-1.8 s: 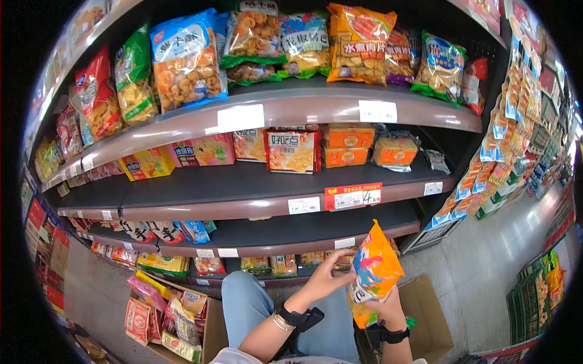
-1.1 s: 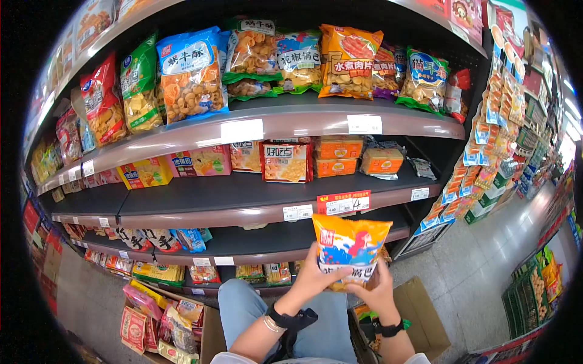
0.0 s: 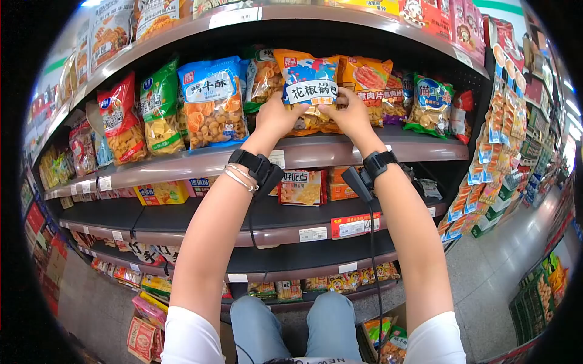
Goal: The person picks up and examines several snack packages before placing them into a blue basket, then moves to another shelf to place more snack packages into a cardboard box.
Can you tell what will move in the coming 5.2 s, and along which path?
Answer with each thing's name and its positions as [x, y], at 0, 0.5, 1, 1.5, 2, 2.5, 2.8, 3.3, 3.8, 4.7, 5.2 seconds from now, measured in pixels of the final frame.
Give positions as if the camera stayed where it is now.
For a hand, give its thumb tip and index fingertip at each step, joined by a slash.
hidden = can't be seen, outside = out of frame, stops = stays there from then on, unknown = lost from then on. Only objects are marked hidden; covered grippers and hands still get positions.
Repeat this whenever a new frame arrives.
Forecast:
light green rice crust snack bag: [379, 329] [379, 329] [379, 329] [379, 329] [379, 329] [379, 333] [379, 333] [406, 319] [417, 299] [390, 291] [390, 272]
left hand: [307, 108]/[288, 102] [308, 108]/[291, 99] [298, 96]/[277, 92] [397, 239]/[392, 231] [401, 316]/[400, 314] [385, 326]/[382, 324] [391, 323]/[393, 321] [406, 308]/[407, 305] [409, 312]/[408, 293] [385, 291]/[385, 288] [397, 293]/[386, 275]
right hand: [320, 108]/[333, 92] [324, 107]/[340, 93] [344, 104]/[354, 101] [413, 239]/[415, 234] [416, 323]/[415, 323] [387, 326]/[388, 322] [384, 325]/[384, 328] [422, 316]/[421, 320] [439, 296]/[435, 299] [392, 307]/[395, 292] [383, 304]/[397, 287]

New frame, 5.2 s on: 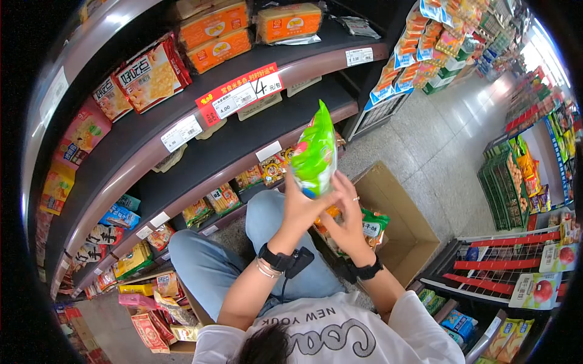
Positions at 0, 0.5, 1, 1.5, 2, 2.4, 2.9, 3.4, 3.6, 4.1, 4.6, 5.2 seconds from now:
light green rice crust snack bag: [315, 157] [306, 178] [320, 180] [264, 186] [64, 87] hidden hidden hidden hidden hidden hidden hidden
left hand: [338, 190]/[313, 161] [302, 188]/[300, 173] [296, 189]/[297, 177] [263, 232]/[253, 182] [47, 195]/[44, 135] unknown
right hand: [321, 209]/[334, 178] [327, 203]/[333, 174] [309, 217]/[334, 172] [292, 233]/[295, 181] [69, 194]/[91, 67] unknown

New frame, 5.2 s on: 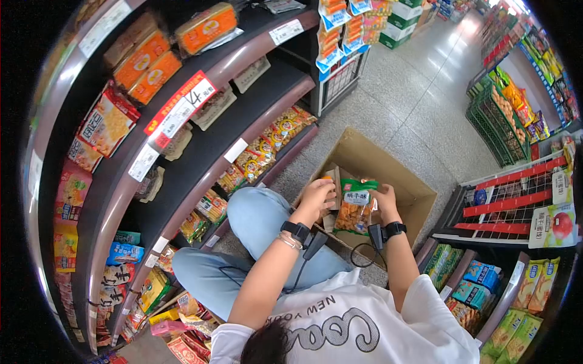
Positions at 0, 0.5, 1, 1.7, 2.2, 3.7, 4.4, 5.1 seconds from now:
dark green snail crisp bag: [356, 206] [356, 207] [353, 187] [185, 239] [166, 241] [147, 241] [92, 261] hidden
left hand: [333, 185]/[332, 181] [333, 186]/[332, 183] [340, 195]/[335, 165] [186, 248]/[177, 223] [164, 247]/[157, 223] [154, 259]/[145, 239] [119, 283]/[104, 254] unknown
right hand: [369, 189]/[380, 185] [357, 209]/[361, 204] [364, 203]/[368, 171] [206, 244]/[202, 216] [187, 256]/[182, 220] [178, 265]/[164, 228] [127, 275]/[100, 223] unknown

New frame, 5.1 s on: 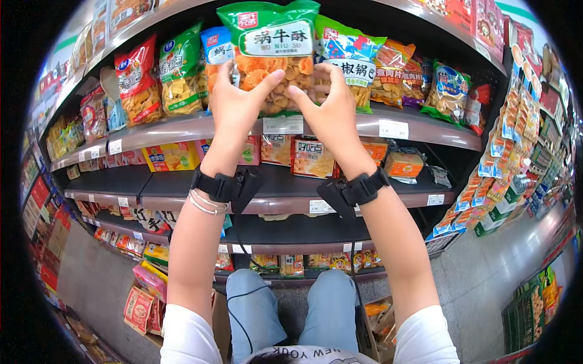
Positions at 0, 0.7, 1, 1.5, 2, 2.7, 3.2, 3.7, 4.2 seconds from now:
light green rice crust snack bag: [351, 66] [354, 67] [357, 68] [360, 68] [363, 70] [351, 69] [348, 78] [348, 78] hidden
dark green snail crisp bag: [271, 57] [290, 54] [295, 56] [301, 58] [308, 59] [304, 60] [304, 62] hidden hidden
left hand: [281, 75]/[234, 61] [293, 67]/[253, 51] [305, 72]/[261, 47] [321, 79]/[273, 49] [317, 79]/[278, 48] [301, 85]/[289, 48] [299, 90]/[274, 63] [400, 264]/[404, 257] [391, 299]/[393, 298]
right hand: [294, 91]/[317, 71] [348, 96]/[385, 69] [357, 94]/[387, 68] [363, 95]/[392, 71] [369, 99]/[396, 75] [355, 99]/[381, 75] [381, 109]/[396, 98] [421, 258]/[422, 254] [397, 318]/[395, 317]

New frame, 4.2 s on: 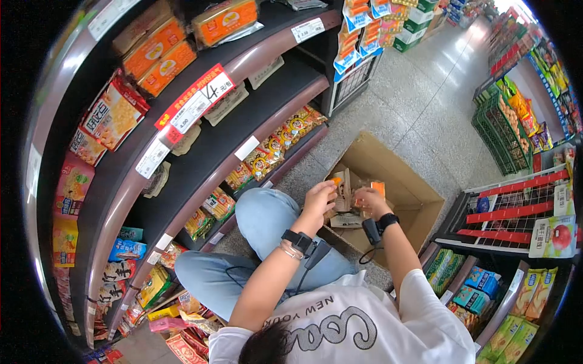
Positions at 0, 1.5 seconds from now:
orange snack bag with white back panel: [336, 184] [366, 188]
left hand: [331, 187]/[333, 182] [351, 213]/[356, 178]
right hand: [358, 194]/[356, 192] [389, 169]/[399, 173]

